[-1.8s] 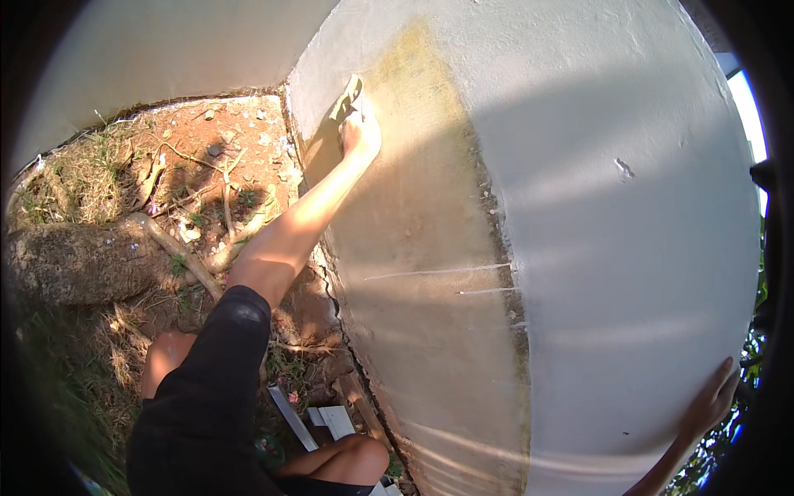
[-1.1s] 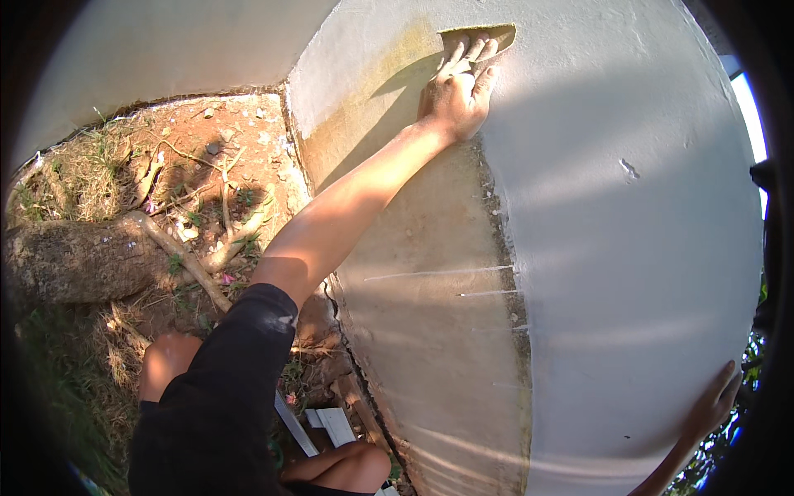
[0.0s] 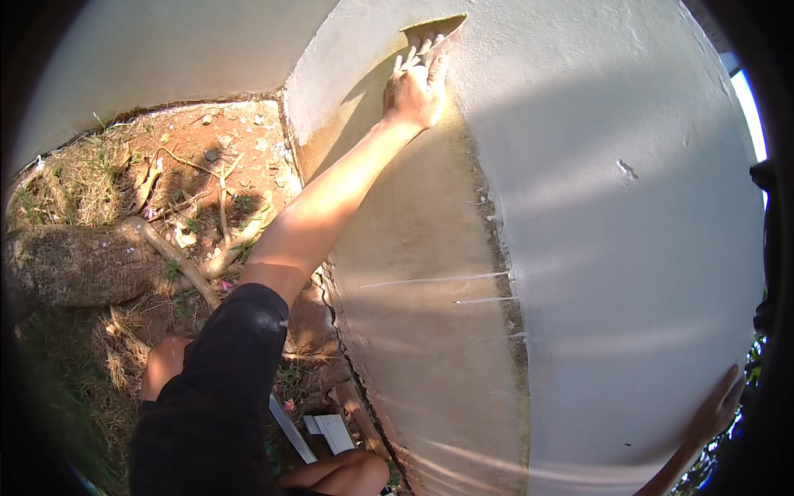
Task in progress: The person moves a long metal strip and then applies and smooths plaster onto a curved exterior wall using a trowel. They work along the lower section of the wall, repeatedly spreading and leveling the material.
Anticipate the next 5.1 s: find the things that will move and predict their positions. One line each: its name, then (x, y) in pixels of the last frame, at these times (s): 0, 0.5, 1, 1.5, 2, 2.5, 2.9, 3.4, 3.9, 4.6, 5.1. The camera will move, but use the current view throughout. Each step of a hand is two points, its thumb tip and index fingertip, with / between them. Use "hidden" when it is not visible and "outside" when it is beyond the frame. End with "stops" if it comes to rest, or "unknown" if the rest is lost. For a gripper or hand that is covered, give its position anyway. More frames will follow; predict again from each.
worn sandpaper sheet: (432, 37) (431, 34) (445, 34) (462, 29) (428, 21) (426, 24) (431, 33) (411, 57) (413, 110) (315, 133) (317, 125)
left hand: (440, 64)/(427, 39) (432, 61)/(417, 47) (451, 62)/(442, 35) (462, 62)/(452, 38) (438, 45)/(424, 27) (431, 56)/(415, 42) (443, 58)/(431, 36) (415, 88)/(407, 67) (405, 150)/(407, 125) (327, 152)/(326, 145) (329, 144)/(327, 142)

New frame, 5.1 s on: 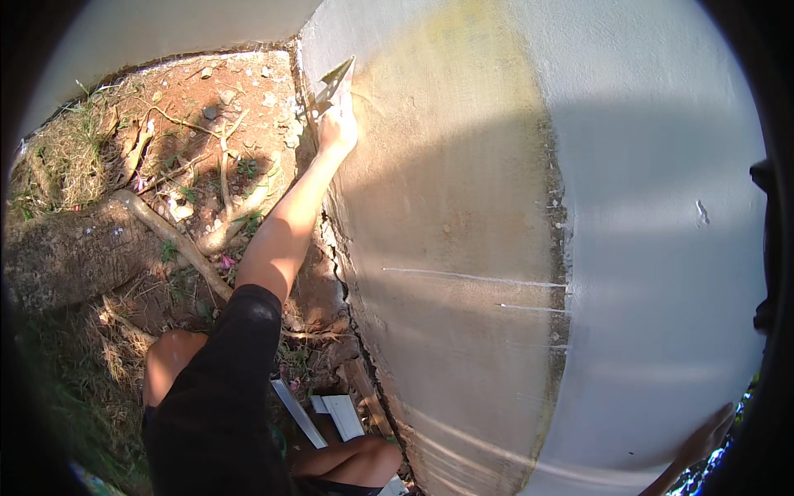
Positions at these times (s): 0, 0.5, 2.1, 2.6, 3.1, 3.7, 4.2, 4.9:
worn sandpaper sheet: (337, 79) (334, 75) (326, 98) (309, 105) (305, 104) (320, 131) (349, 153) (354, 349)
left hand: (351, 102)/(347, 99) (346, 96)/(348, 97) (354, 160)/(353, 148) (331, 126)/(335, 140) (322, 133)/(322, 122) (337, 154)/(336, 158) (358, 176)/(354, 165) (358, 337)/(367, 325)

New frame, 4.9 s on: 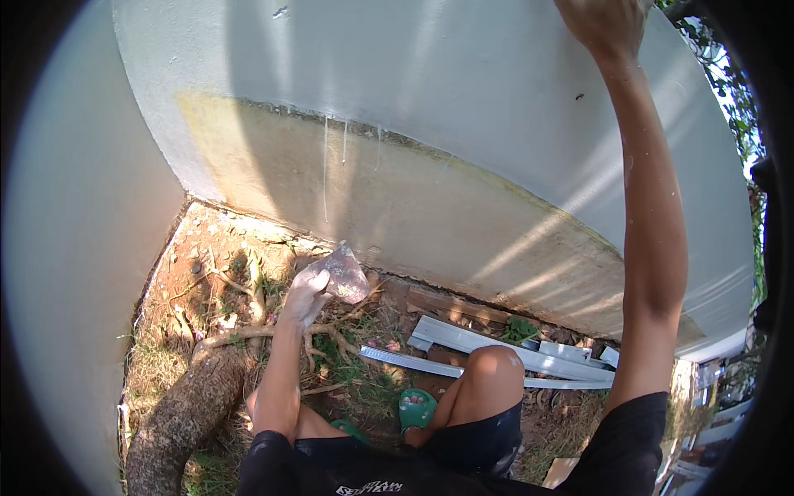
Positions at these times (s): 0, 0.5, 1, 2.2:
worn sandpaper sheet: (341, 275) (395, 310) (459, 326) (633, 278)
left hand: (329, 266)/(335, 257) (386, 293)/(392, 283) (425, 310)/(429, 307) (449, 251)/(450, 223)
right hand: outside (388, 303)/(397, 284) (456, 318)/(457, 311) (615, 270)/(629, 269)

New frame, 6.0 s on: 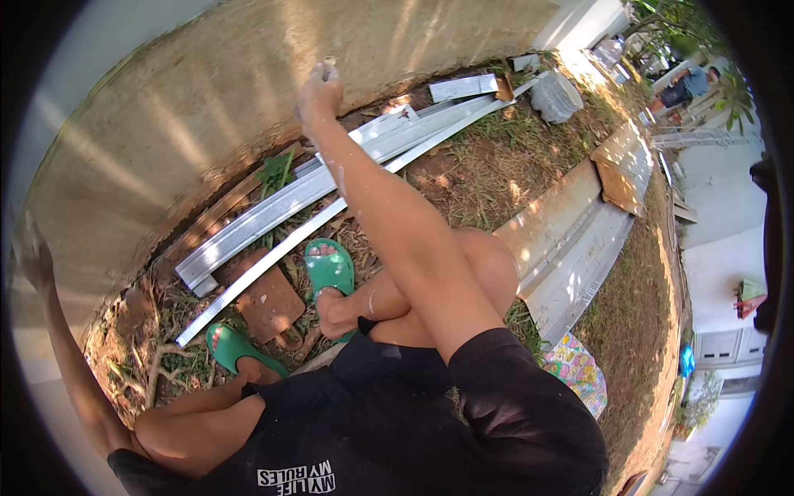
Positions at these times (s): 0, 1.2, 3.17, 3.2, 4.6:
worn sandpaper sheet: (325, 68) (321, 50) (321, 2) outside (229, 13)
right hand: (319, 68)/(317, 65) (315, 42)/(317, 38) (266, 5)/outside (268, 3)/outside (199, 41)/(210, 12)

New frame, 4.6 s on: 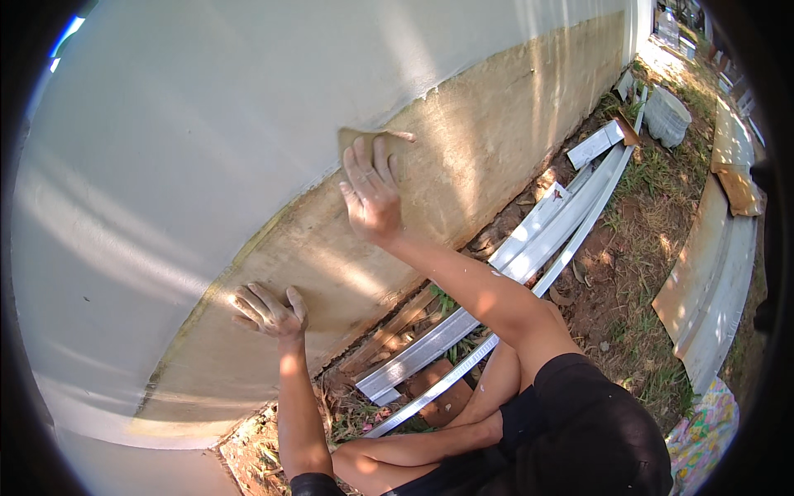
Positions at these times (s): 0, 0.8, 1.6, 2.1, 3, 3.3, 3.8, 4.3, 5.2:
worn sandpaper sheet: (371, 146) (435, 114) (450, 110) (438, 109) (371, 158) (484, 87) (477, 71) (429, 96) (392, 128)
left hand: (288, 287)/(248, 284) (288, 290)/(250, 285) (301, 282)/(260, 265) (324, 247)/(306, 227) (323, 253)/(310, 230) stops
right hand: (347, 182)/(347, 149) (380, 146)/(398, 112) (408, 134)/(424, 110) (398, 134)/(416, 106) (352, 190)/(352, 162) (467, 99)/(484, 85) (438, 96)/(452, 76) (401, 125)/(409, 96) (372, 154)/(382, 122)

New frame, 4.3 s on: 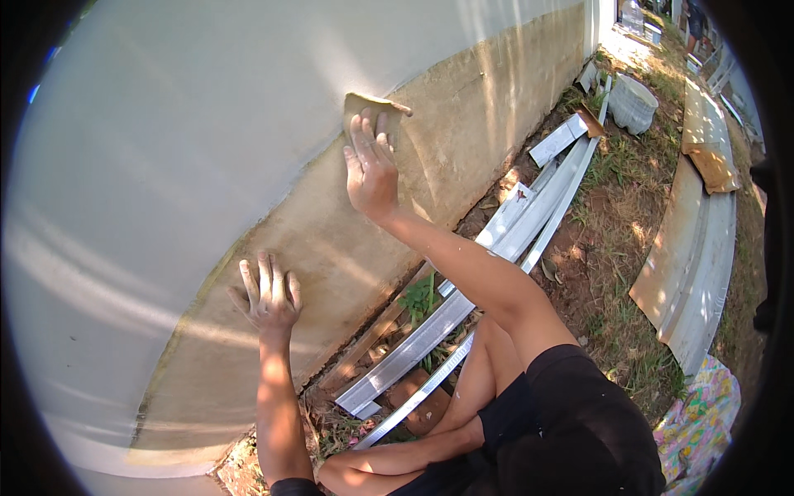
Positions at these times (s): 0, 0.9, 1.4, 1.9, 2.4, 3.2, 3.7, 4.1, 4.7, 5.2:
worn sandpaper sheet: (373, 114) (339, 150) (346, 137) (347, 139) (348, 150) (331, 175) (336, 175) (419, 118) (296, 234) (323, 221)
right hand: (347, 146)/(353, 116) (321, 177)/(328, 145) (326, 168)/(334, 137) (332, 174)/(340, 147) (340, 189)/(339, 161) (314, 209)/(315, 180) (330, 212)/(323, 184) (383, 155)/(393, 142) (316, 257)/(297, 239) (340, 244)/(319, 232)

